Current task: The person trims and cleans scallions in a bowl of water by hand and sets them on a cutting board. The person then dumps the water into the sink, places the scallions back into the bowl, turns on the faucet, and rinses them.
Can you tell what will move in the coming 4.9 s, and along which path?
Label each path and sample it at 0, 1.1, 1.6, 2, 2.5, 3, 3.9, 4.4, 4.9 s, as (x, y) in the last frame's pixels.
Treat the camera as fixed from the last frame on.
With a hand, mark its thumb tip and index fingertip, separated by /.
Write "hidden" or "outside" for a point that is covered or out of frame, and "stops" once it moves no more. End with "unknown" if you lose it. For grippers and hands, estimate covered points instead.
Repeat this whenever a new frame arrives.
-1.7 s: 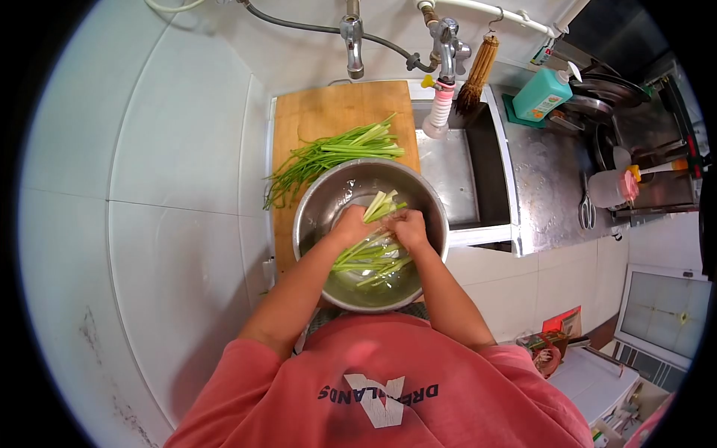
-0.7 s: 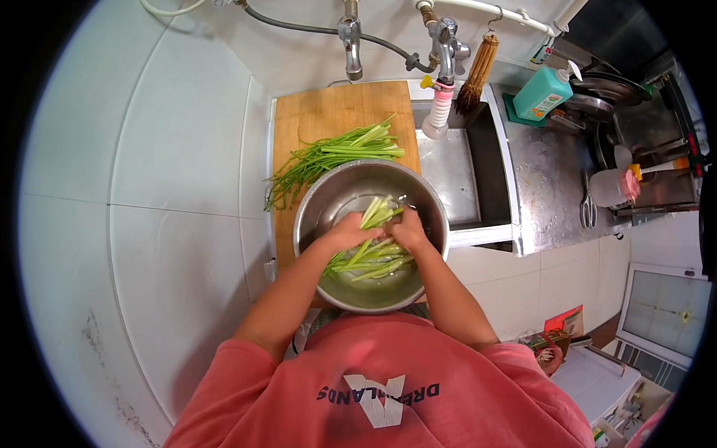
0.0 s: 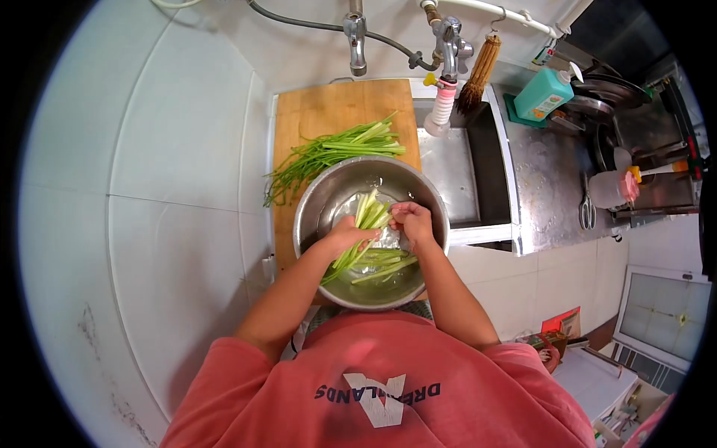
handful of pale-stemmed scallions: (360, 231) (354, 225) (367, 214) (357, 217) (363, 213) (361, 219) (357, 201) (358, 189) (354, 141)
left hand: (379, 234)/(375, 233) (374, 230)/(370, 224) (377, 222)/(372, 217) (359, 233)/(356, 229) (358, 218)/(364, 206) (352, 222)/(354, 209) (364, 209)/(372, 193) (359, 199)/(370, 182) (352, 151)/(358, 130)
right hand: (393, 209)/(393, 208) (387, 217)/(388, 212) (385, 220)/(386, 216) (399, 212)/(399, 214) (394, 225)/(397, 195) (387, 234)/(384, 218) (396, 213)/(396, 203) (394, 203)/(396, 179) (393, 197)/(400, 167)

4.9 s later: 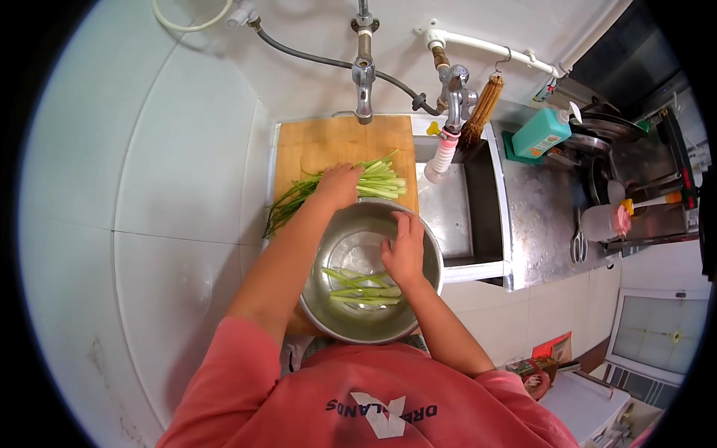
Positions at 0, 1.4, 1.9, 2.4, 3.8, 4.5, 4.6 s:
small bunch of short scallion stalks: (364, 289) (366, 284) (370, 274) (373, 275) (366, 269) (372, 257) (374, 255)
left hand: (352, 191)/(359, 169) (347, 262)/(344, 251) (371, 276)/(365, 273) (376, 269)/(375, 269) (362, 266)/(361, 260) (372, 271)/(367, 264) (372, 263)/(373, 260)
right hand: (391, 240)/(399, 213) (394, 271)/(412, 258) (403, 255)/(404, 257) (382, 259)/(382, 259) (393, 251)/(393, 258) (379, 261)/(381, 266) (375, 261)/(376, 269)

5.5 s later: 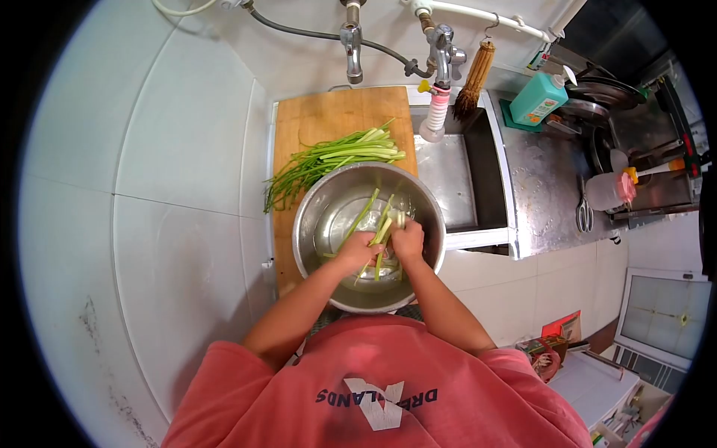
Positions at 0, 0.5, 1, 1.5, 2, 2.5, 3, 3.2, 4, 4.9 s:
small bunch of short scallion stalks: (381, 234) (384, 244) (392, 236) (395, 242) (393, 241) (400, 241) (396, 242) (399, 240) (395, 240) (397, 246)
left hand: (382, 246)/(385, 246) (361, 218)/(355, 207) (380, 227)/(384, 230) (345, 217)/(342, 226) (372, 255)/(365, 247) (365, 235)/(363, 233) (373, 237)/(366, 237) (373, 240)/(367, 239) (377, 246)/(374, 245) (361, 225)/(364, 235)
right hand: (393, 224)/(396, 224) (390, 223)/(396, 224) (390, 212)/(391, 219) (400, 213)/(406, 218) (382, 223)/(388, 227) (386, 223)/(390, 223) (387, 215)/(386, 224) (399, 210)/(397, 215) (395, 214)/(394, 216) (398, 225)/(397, 212)

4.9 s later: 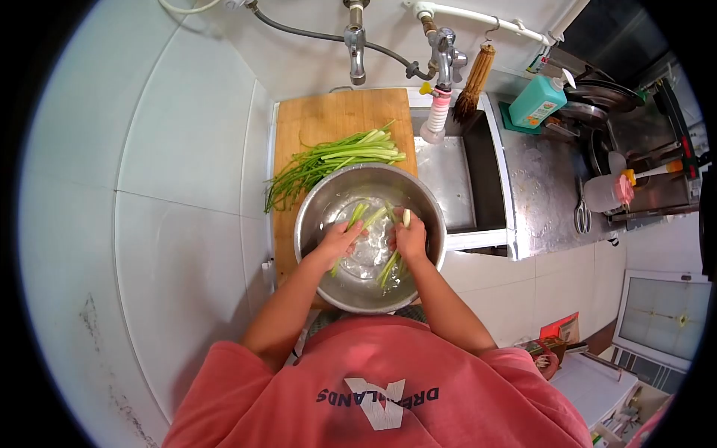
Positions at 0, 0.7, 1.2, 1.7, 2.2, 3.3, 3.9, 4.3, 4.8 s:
small bunch of short scallion stalks: (397, 246) (389, 235) (378, 230) (368, 227) (360, 233) (334, 231) (356, 228) (357, 224) (348, 221)
left hand: (361, 226)/(364, 235) (380, 240)/(376, 238) (358, 216)/(350, 211) (358, 210)/(360, 212) (367, 222)/(365, 223) (350, 224)/(347, 220) (374, 228)/(372, 224) (374, 223)/(371, 221) (362, 222)/(357, 204)
right hand: (398, 225)/(397, 213) (396, 217)/(394, 224) (390, 221)/(400, 218) (378, 230)/(386, 212) (377, 228)/(385, 231) (364, 238)/(365, 237) (383, 231)/(385, 231) (378, 231)/(379, 232) (419, 214)/(425, 190)

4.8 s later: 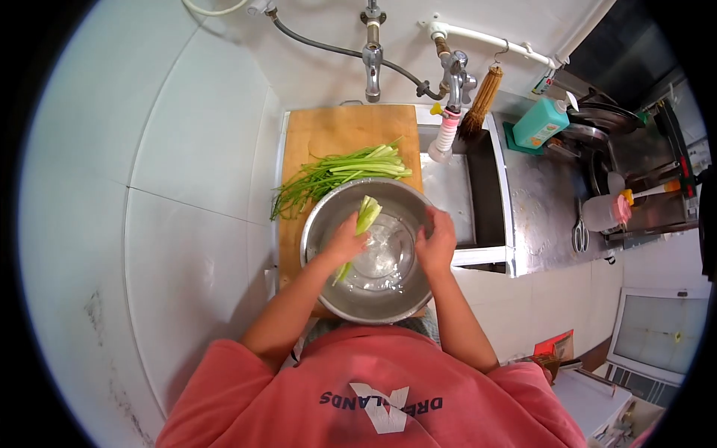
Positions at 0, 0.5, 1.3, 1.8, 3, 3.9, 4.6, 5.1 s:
stainless steel bowl: (374, 251) (373, 252) (475, 231) (490, 221) (457, 212) (495, 203) (490, 191) (486, 187)
small bunch of short scallion stalks: (357, 233) (377, 255) (494, 230) (387, 177) (383, 211) stops
left hand: (367, 234)/(363, 216) (388, 257)/(383, 242) (492, 237)/(495, 222) (388, 197)/(378, 172) (443, 208)/(429, 180) (445, 199)/(446, 204) (461, 234)/(461, 238) (458, 234)/(459, 237)
right hand: (424, 229)/(430, 207) (428, 266)/(426, 259) (516, 270)/(514, 265) (522, 261)/(520, 258) (481, 261)/(472, 256) (545, 183)/(538, 178) (499, 151)/(495, 139) (505, 158)/(501, 133)

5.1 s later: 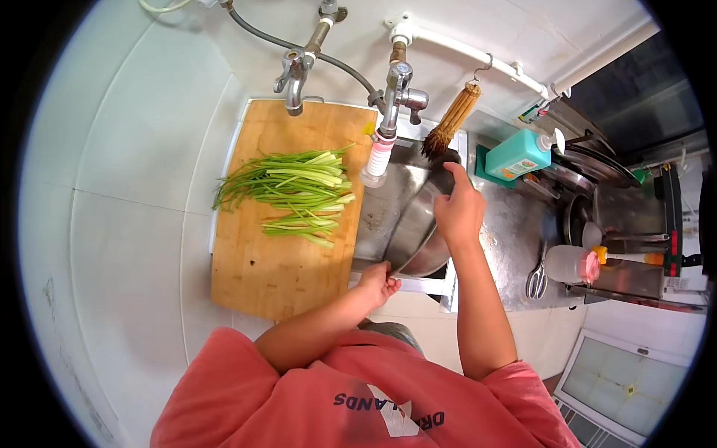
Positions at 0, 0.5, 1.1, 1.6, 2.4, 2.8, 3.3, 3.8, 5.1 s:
stainless steel bowl: (423, 221) (425, 214) (431, 255) (394, 255) (323, 264) (323, 263) (314, 248) stops
large bunch of long scallions: (288, 183) (288, 183) (288, 183) (285, 178) (296, 170) (288, 154) (288, 256) (284, 250) (301, 255)
small bunch of short scallion stalks: (303, 226) (303, 226) (306, 235) (303, 200) hidden hidden hidden hidden hidden
left hand: (387, 261)/(387, 265) (381, 255)/(376, 249) (313, 258)/(293, 209) (299, 210)/(306, 147) (292, 175)/(305, 151) (288, 174)/(290, 133) (300, 256)/(309, 220) (257, 190)/(257, 190) (292, 231)/(291, 227)
right hand: (448, 196)/(450, 166) (470, 216)/(495, 176) (490, 277)/(499, 251) (452, 293)/(470, 263) (379, 295)/(390, 271) (373, 295)/(380, 275) (364, 281)/(370, 258) (365, 250)/(361, 239) (388, 255)/(405, 238)

